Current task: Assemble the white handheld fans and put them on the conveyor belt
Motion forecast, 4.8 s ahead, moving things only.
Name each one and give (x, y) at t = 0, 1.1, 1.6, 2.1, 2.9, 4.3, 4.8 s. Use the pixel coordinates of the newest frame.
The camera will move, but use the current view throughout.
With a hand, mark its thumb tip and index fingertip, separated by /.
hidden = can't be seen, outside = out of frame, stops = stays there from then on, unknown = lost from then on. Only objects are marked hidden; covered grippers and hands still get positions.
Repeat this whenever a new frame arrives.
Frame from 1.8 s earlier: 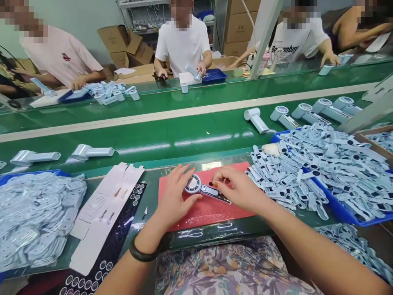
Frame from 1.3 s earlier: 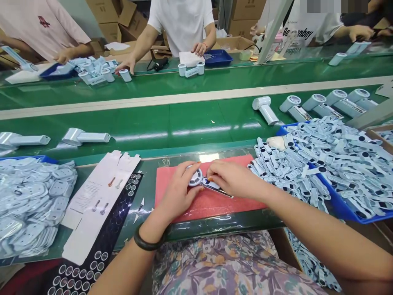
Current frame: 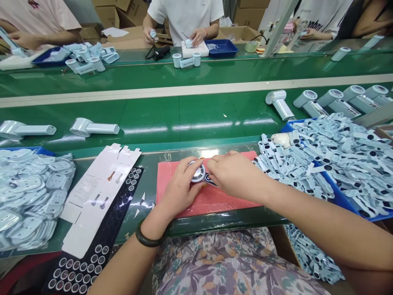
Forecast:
white handheld fan: (204, 175) (229, 100) (225, 97) (229, 94) (271, 92) stops
white handheld fan: (94, 128) (94, 128) (94, 128) (107, 124) (205, 169) (208, 183) (208, 183)
pale blue handle cover with black dot: hidden hidden hidden hidden (257, 162) (216, 181) (211, 181)
left hand: (203, 182)/(205, 160) (175, 168)/(173, 143) (128, 117)/(125, 104) (101, 122)/(108, 123) (196, 174)/(199, 168) (207, 191)/(207, 177) (207, 182)/(212, 180)
right hand: (214, 171)/(215, 172) (231, 111)/(234, 110) (223, 113)/(229, 109) (231, 111)/(238, 104) (255, 166)/(257, 160) (225, 182)/(227, 183) (215, 183)/(215, 184)

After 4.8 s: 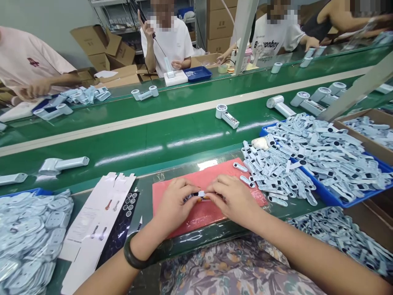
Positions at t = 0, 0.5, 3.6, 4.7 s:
white handheld fan: (195, 197) (202, 197) (220, 115) (220, 115)
white handheld fan: (63, 165) (63, 165) hidden (202, 190)
pale blue handle cover with black dot: hidden hidden (225, 181) (205, 191)
right hand: (206, 195)/(206, 196) (205, 194)/(204, 196) (231, 185)/(227, 180) (208, 191)/(203, 179)

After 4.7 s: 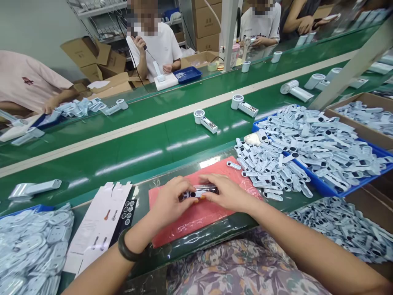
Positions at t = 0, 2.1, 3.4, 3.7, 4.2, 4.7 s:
white handheld fan: (196, 193) (206, 120) stops
white handheld fan: (34, 189) (80, 150) (185, 200) (187, 195) stops
pale blue handle cover with black dot: hidden (203, 190) (194, 197) (191, 195) stops
left hand: (197, 196)/(197, 191) (117, 152)/(113, 145) (192, 198)/(194, 196) (185, 200)/(187, 194) (182, 199)/(191, 192) (186, 200)/(185, 184)
right hand: (203, 193)/(198, 181) (207, 190)/(201, 188) (198, 194)/(195, 196) stops

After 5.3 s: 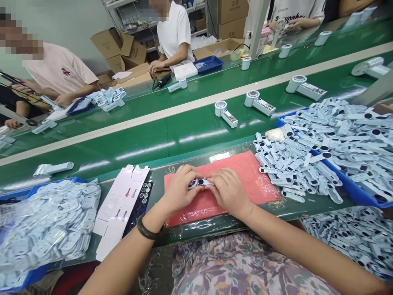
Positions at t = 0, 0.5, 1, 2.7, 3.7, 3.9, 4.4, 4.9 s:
white handheld fan: (201, 184) (191, 178) (212, 176) (204, 180) stops
pale blue handle cover with black dot: (206, 183) (200, 175) (218, 171) hidden (234, 226) (232, 224) (231, 219) (245, 221)
right hand: (210, 182)/(208, 182) (203, 173)/(203, 174) (223, 175)/(221, 173) (233, 232)/(231, 231) (251, 228)/(246, 222) (246, 217)/(238, 211) (242, 212)/(230, 208) (253, 212)/(248, 212)

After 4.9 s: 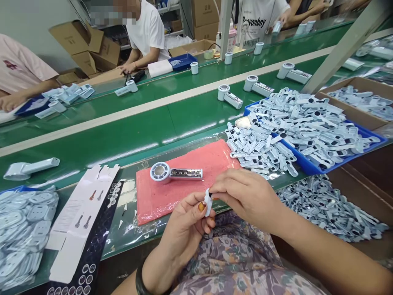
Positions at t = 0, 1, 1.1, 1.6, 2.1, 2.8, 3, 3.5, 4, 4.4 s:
pale blue handle cover with black dot: (208, 202) (215, 208) (215, 210) (217, 214) (219, 217) (210, 207) (204, 204) (196, 196) (190, 184) (176, 172)
left hand: (209, 205)/(210, 200) (214, 211)/(215, 208) (215, 212)/(216, 208) (217, 215)/(218, 213) (220, 219)/(222, 217) (211, 210)/(213, 208) (204, 207)/(206, 204) (198, 194)/(200, 192) (194, 183)/(191, 181) (167, 180)/(171, 167)
right hand: (214, 192)/(211, 194) (222, 199)/(218, 196) (220, 199)/(216, 197) (222, 206)/(221, 206) (223, 210)/(225, 209) (222, 191)/(211, 183) (214, 197)/(200, 191) (211, 188)/(190, 187) (193, 194)/(192, 181) (184, 173)/(187, 174)

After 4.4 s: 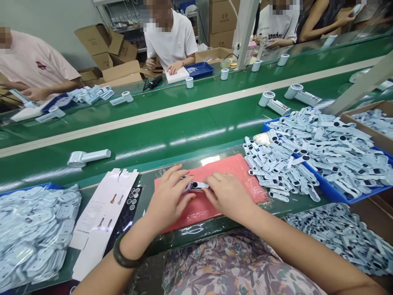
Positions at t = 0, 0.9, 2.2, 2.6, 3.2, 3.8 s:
white handheld fan: (192, 187) (197, 195) (199, 117) stops
white handheld fan: (88, 157) (88, 157) hidden (144, 155) (200, 191) (209, 202)
pale blue handle cover with black dot: (199, 185) (202, 196) hidden hidden hidden hidden
pale blue handle cover with black dot: hidden hidden hidden (215, 181) (209, 190) (213, 198)
left hand: (191, 193)/(195, 180) (196, 202)/(201, 195) unknown
right hand: (206, 186)/(208, 187) (203, 200)/(199, 189) (225, 146)/(221, 139) (221, 180)/(217, 178) (216, 192)/(213, 190) (216, 205)/(209, 192)

